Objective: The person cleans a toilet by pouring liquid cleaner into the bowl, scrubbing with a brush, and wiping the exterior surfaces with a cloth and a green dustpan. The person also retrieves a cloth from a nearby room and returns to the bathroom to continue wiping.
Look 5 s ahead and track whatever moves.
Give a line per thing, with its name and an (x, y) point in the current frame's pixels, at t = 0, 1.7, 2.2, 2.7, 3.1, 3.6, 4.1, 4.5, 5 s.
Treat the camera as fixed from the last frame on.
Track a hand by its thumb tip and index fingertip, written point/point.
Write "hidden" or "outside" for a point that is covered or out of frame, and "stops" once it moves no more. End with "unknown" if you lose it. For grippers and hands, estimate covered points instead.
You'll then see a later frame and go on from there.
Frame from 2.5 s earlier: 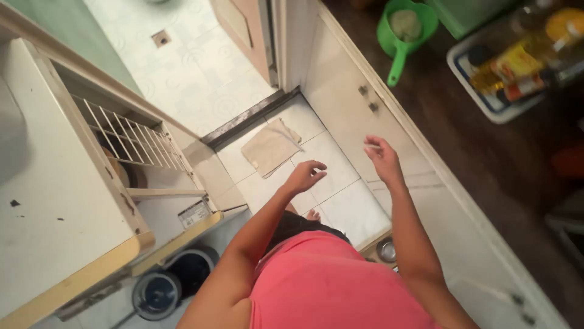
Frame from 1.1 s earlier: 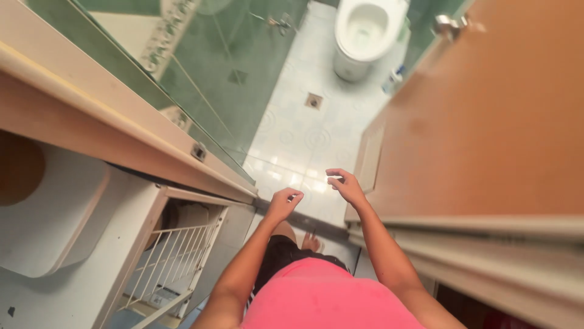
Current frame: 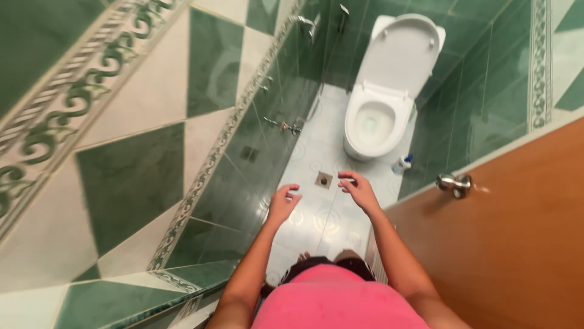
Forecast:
white and yellow cleanser bottle: hidden hidden hidden outside (360, 16) (409, 60) (416, 102) (409, 102) (404, 95)
left hand: (300, 196)/(297, 187) outside outside outside (368, 20)/outside (347, 57)/(344, 50) (344, 90)/(342, 88) (354, 91)/(352, 89) (353, 95)/(351, 93)

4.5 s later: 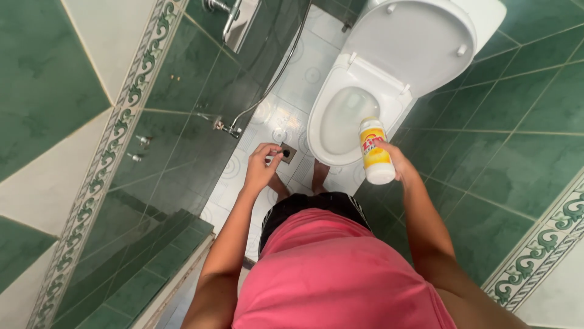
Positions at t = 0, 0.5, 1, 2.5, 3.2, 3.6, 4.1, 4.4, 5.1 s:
white and yellow cleanser bottle: (375, 151) (371, 142) (376, 140) (387, 167) (379, 164) (377, 129) (388, 130) (388, 106) (367, 126)
white toilet seat: (351, 116) (351, 116) (351, 116) (353, 122) (411, 57) (417, 51) (413, 55) (408, 57) (407, 57)
left hand: (281, 155)/(281, 150) (281, 157)/(280, 151) (296, 164)/(295, 159) (315, 150)/(317, 152) (404, 24)/(398, 32) (409, 11)/(407, 18) (394, 27)/(393, 29) (375, 36)/(374, 36) (301, 115)/(302, 117)
right hand: (374, 141)/(367, 146) (379, 133)/(364, 136) (392, 131)/(365, 127) (372, 172)/(398, 164) (377, 166)/(388, 153) (385, 119)/(372, 120) (374, 142)/(397, 122) (373, 120)/(398, 102) (358, 124)/(369, 121)

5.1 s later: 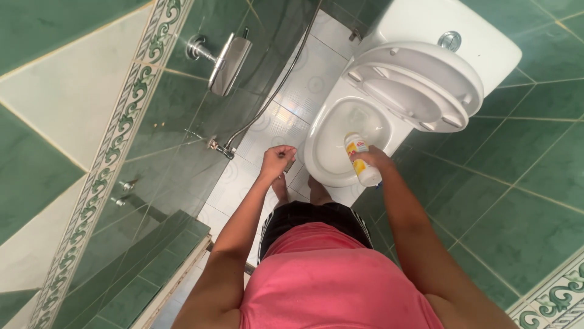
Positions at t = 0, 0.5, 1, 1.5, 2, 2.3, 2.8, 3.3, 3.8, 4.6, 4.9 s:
white and yellow cleanser bottle: (362, 160) (374, 187) (324, 195) (352, 187) (339, 198) (336, 189) (359, 163) (332, 198) (352, 173) (382, 193) (363, 203)
left hand: (293, 151)/(294, 152) (293, 155)/(294, 154) (287, 160)/(288, 158) (292, 165)/(292, 164) (300, 168)/(302, 166) (299, 164)/(299, 162) (308, 161)/(308, 159) (302, 165)/(303, 163) (303, 172)/(304, 171) (298, 177)/(299, 175) (288, 184)/(290, 183)
right hand: (353, 159)/(365, 153) (356, 195)/(383, 177) (333, 189)/(333, 181) (348, 186)/(360, 178) (330, 205)/(358, 188) (343, 187)/(340, 178) (367, 157)/(362, 159) (323, 206)/(348, 189) (364, 164)/(352, 162) (367, 201)/(397, 183) (353, 207)/(365, 189)

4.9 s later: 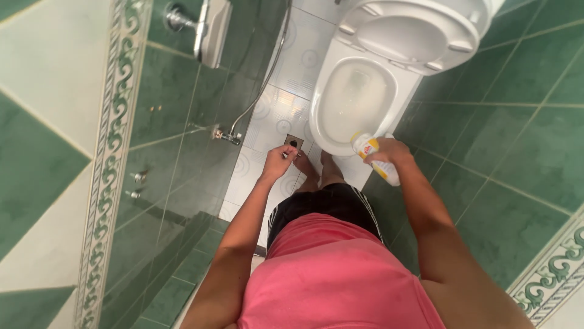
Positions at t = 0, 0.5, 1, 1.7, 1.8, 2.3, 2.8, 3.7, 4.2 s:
white and yellow cleanser bottle: (376, 158) (360, 144) (392, 142) outside outside outside outside stops
toilet brush with green grip: hidden hidden hidden hidden hidden hidden (485, 17) (471, 50) (456, 115)
left hand: (295, 153)/(296, 152) (276, 167)/(277, 166) (291, 155)/(292, 153) (350, 120)/(350, 122) (364, 112)/(363, 113) (389, 101)/(388, 102) (400, 104)/(400, 104) (410, 115)/(408, 116) (361, 141)/(362, 140)
right hand: (366, 164)/(375, 145) (351, 148)/(363, 131) (376, 149)/(409, 135) outside outside outside (493, 20)/(499, 7) (474, 63)/(469, 65) (454, 146)/(452, 138)

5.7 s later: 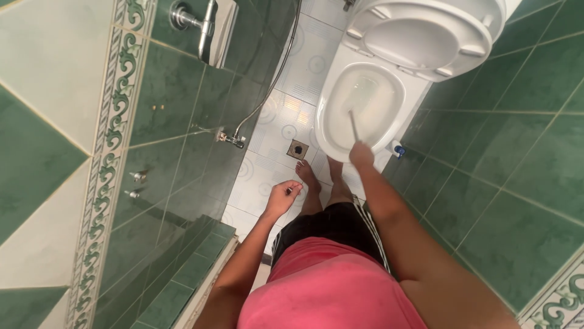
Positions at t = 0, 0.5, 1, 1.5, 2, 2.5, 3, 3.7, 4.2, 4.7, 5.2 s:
toilet brush with green grip: (354, 128) (354, 127) (342, 134) (344, 124) (352, 95) (343, 113) (336, 135) (351, 148) (381, 137) (401, 114) (383, 142)
left hand: (300, 187)/(301, 186) (307, 187)/(308, 186) (312, 183)/(313, 180) (313, 183)/(313, 180) (318, 183)/(318, 180) (314, 166)/(314, 164) (307, 166)/(307, 164) (307, 171)/(307, 169) (319, 170)/(320, 167) stops
right hand: (354, 149)/(354, 150) (355, 146)/(357, 142) (346, 154)/(350, 145) (350, 143)/(354, 137) (352, 130)/(356, 117) (342, 136)/(348, 123) (338, 155)/(341, 149) (361, 169)/(363, 157) (397, 148)/(395, 146) (417, 131)/(416, 128) (414, 147)/(412, 145)

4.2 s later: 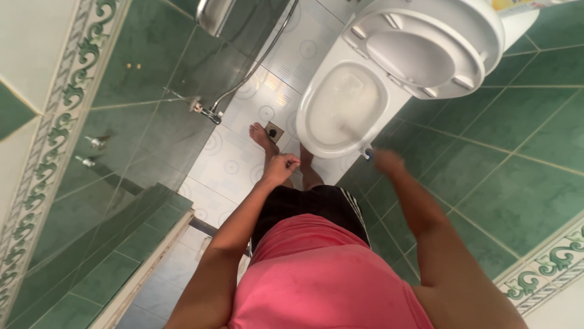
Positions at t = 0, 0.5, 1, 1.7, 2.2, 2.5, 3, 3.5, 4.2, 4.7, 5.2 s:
toilet brush with green grip: (360, 142) (383, 123) (360, 146) (355, 152) (362, 159) (342, 113) (323, 127) (322, 121) (374, 109) (368, 109) (365, 98)
left hand: (297, 164)/(298, 162) (299, 168)/(299, 166) (295, 167)/(295, 165) (290, 170)/(290, 168) (293, 171)/(293, 169) (289, 178)/(288, 176) (282, 172)/(282, 170) (283, 170)/(283, 168) (278, 166)/(277, 163) (274, 168)/(274, 166) (278, 162)/(279, 161)
right hand: (373, 155)/(371, 152) (393, 143)/(393, 139) (387, 157)/(385, 154) (381, 171)/(376, 160) (373, 180)/(373, 174) (351, 139)/(354, 136) (321, 147)/(324, 142) (320, 141)/(327, 129) (374, 111)/(375, 113) (365, 114)/(365, 115) (372, 108)/(376, 108)

